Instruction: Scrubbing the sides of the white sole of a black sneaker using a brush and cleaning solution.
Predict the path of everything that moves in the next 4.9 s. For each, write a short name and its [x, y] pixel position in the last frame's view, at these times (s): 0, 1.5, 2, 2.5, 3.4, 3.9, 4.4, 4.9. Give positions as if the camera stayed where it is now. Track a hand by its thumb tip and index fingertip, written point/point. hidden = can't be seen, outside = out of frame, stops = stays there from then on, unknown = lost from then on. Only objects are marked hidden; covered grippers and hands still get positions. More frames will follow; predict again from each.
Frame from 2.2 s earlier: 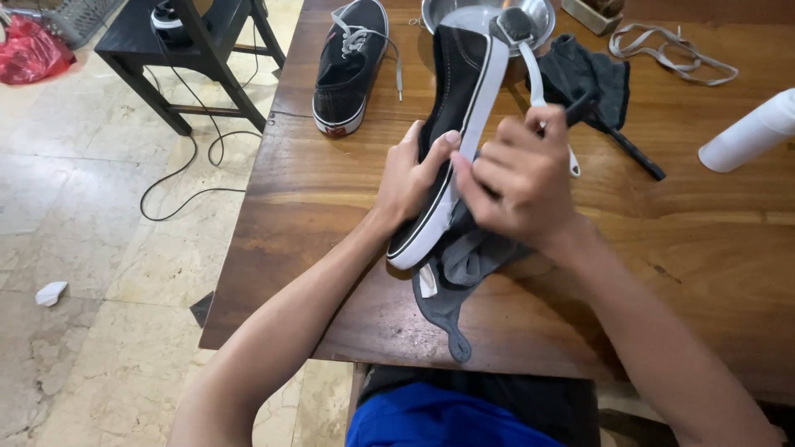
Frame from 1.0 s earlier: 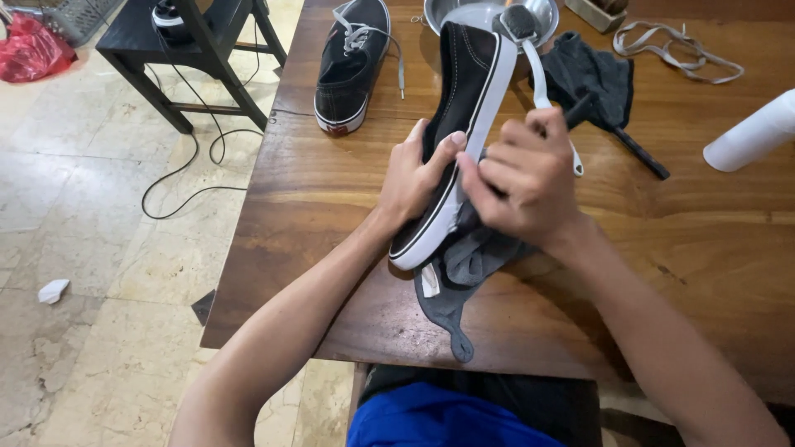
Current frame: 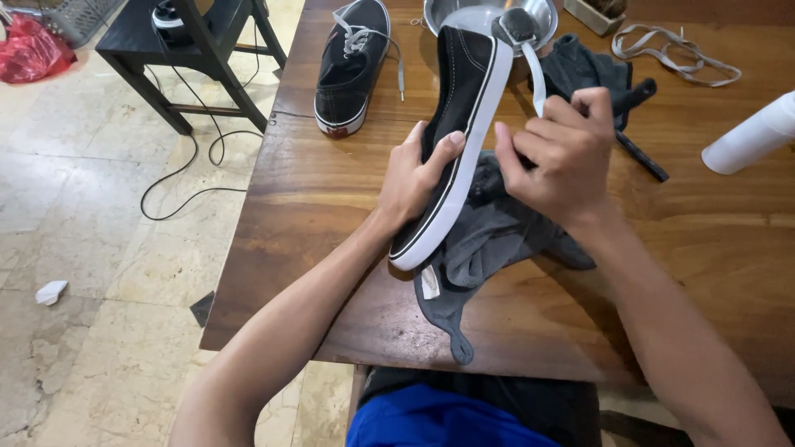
black-handled scrub brush: [569, 134] [571, 136] [539, 159] [539, 145] [575, 130] [569, 147] [533, 165] [541, 147]
right hand: [498, 126]/[518, 160] [498, 122]/[515, 156] [477, 141]/[500, 180] [485, 126]/[506, 163] [509, 114]/[525, 152] [498, 131]/[516, 169] [473, 143]/[494, 182] [483, 122]/[500, 160]

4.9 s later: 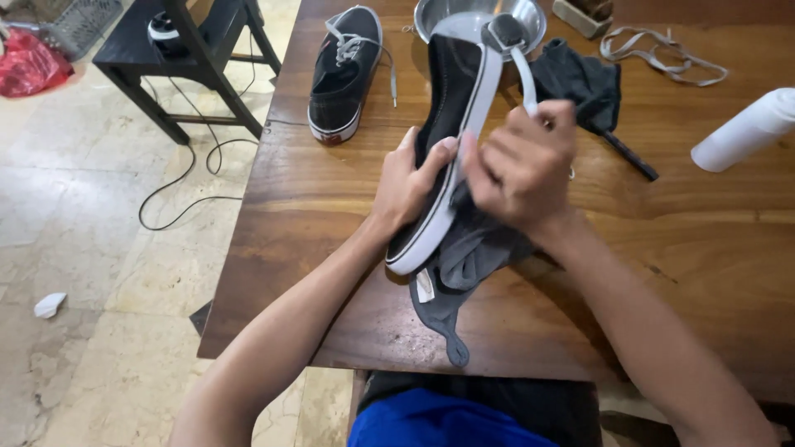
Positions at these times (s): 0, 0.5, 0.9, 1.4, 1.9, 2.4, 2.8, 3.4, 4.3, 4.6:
black-handled scrub brush: [528, 150] [563, 134] [567, 133] [544, 153] [514, 173] [525, 149] [550, 136] [521, 169] [521, 159] [512, 173]
right hand: [471, 127]/[488, 163] [493, 118]/[511, 154] [498, 116]/[517, 154] [480, 140]/[500, 178] [459, 152]/[481, 187] [475, 135]/[496, 167] [494, 120]/[512, 152] [461, 151]/[485, 189] [463, 147]/[485, 179] [451, 151]/[476, 191]

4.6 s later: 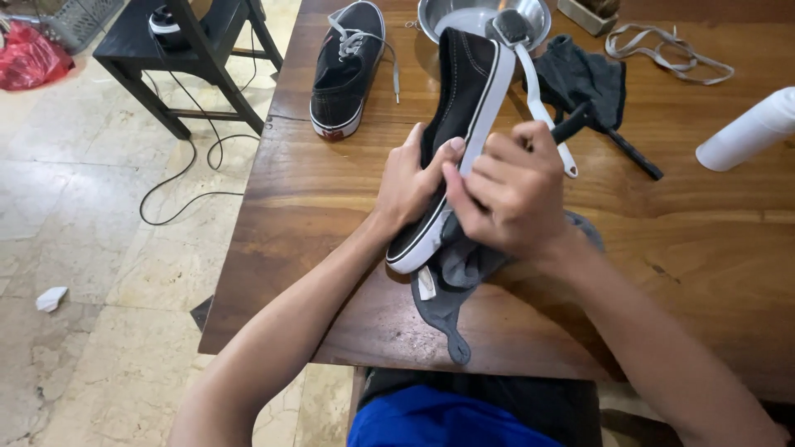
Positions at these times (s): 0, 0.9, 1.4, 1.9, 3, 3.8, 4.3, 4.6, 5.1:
black-handled scrub brush: [517, 171] [545, 147] [565, 141] [551, 152] [548, 144] [524, 165] [552, 149] [529, 164] [551, 146]
right hand: [455, 148]/[480, 189] [482, 133]/[500, 164] [493, 121]/[510, 155] [475, 136]/[497, 171] [482, 125]/[502, 159] [458, 148]/[483, 184] [480, 130]/[499, 165] [466, 143]/[487, 178] [483, 128]/[505, 164]

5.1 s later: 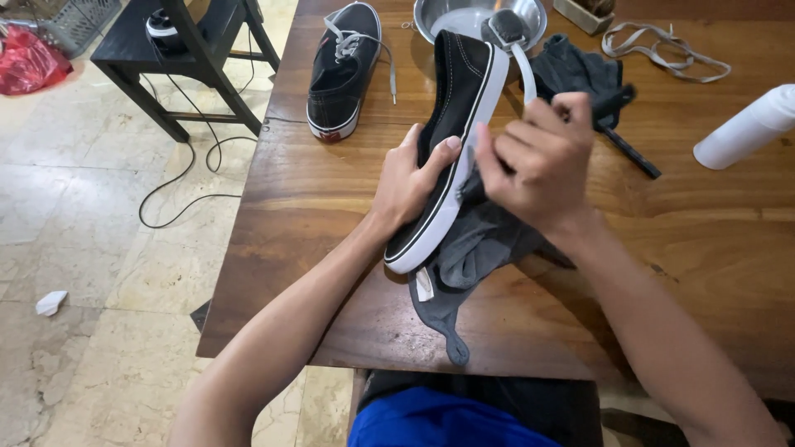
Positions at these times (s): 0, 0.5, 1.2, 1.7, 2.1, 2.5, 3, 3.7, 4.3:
black-handled scrub brush: [547, 144] [550, 146] [544, 142] [554, 148] [559, 145] [557, 143] [520, 171] [531, 165] [516, 170]
right hand: [478, 127]/[501, 163] [474, 132]/[496, 166] [477, 126]/[496, 159] [479, 133]/[500, 169] [487, 130]/[503, 163] [484, 129]/[504, 163] [456, 153]/[481, 188] [467, 150]/[488, 185] [450, 153]/[475, 189]

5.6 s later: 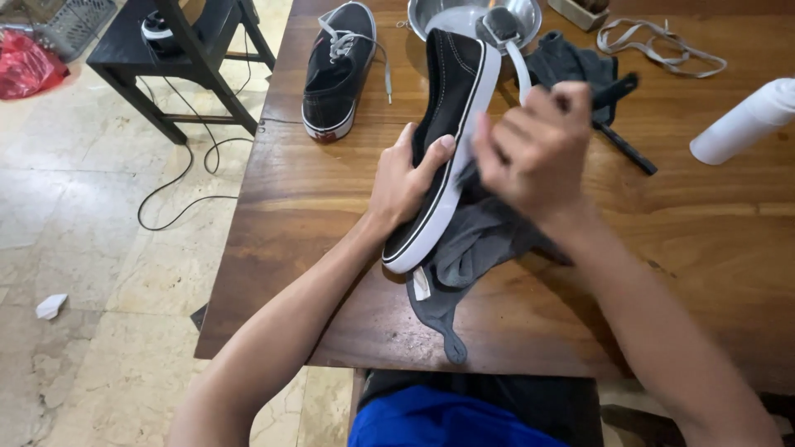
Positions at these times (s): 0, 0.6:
black-handled scrub brush: [548, 133] [540, 151]
left hand: [449, 139]/[438, 142] [461, 136]/[432, 123]
right hand: [477, 112]/[490, 142] [462, 141]/[487, 176]

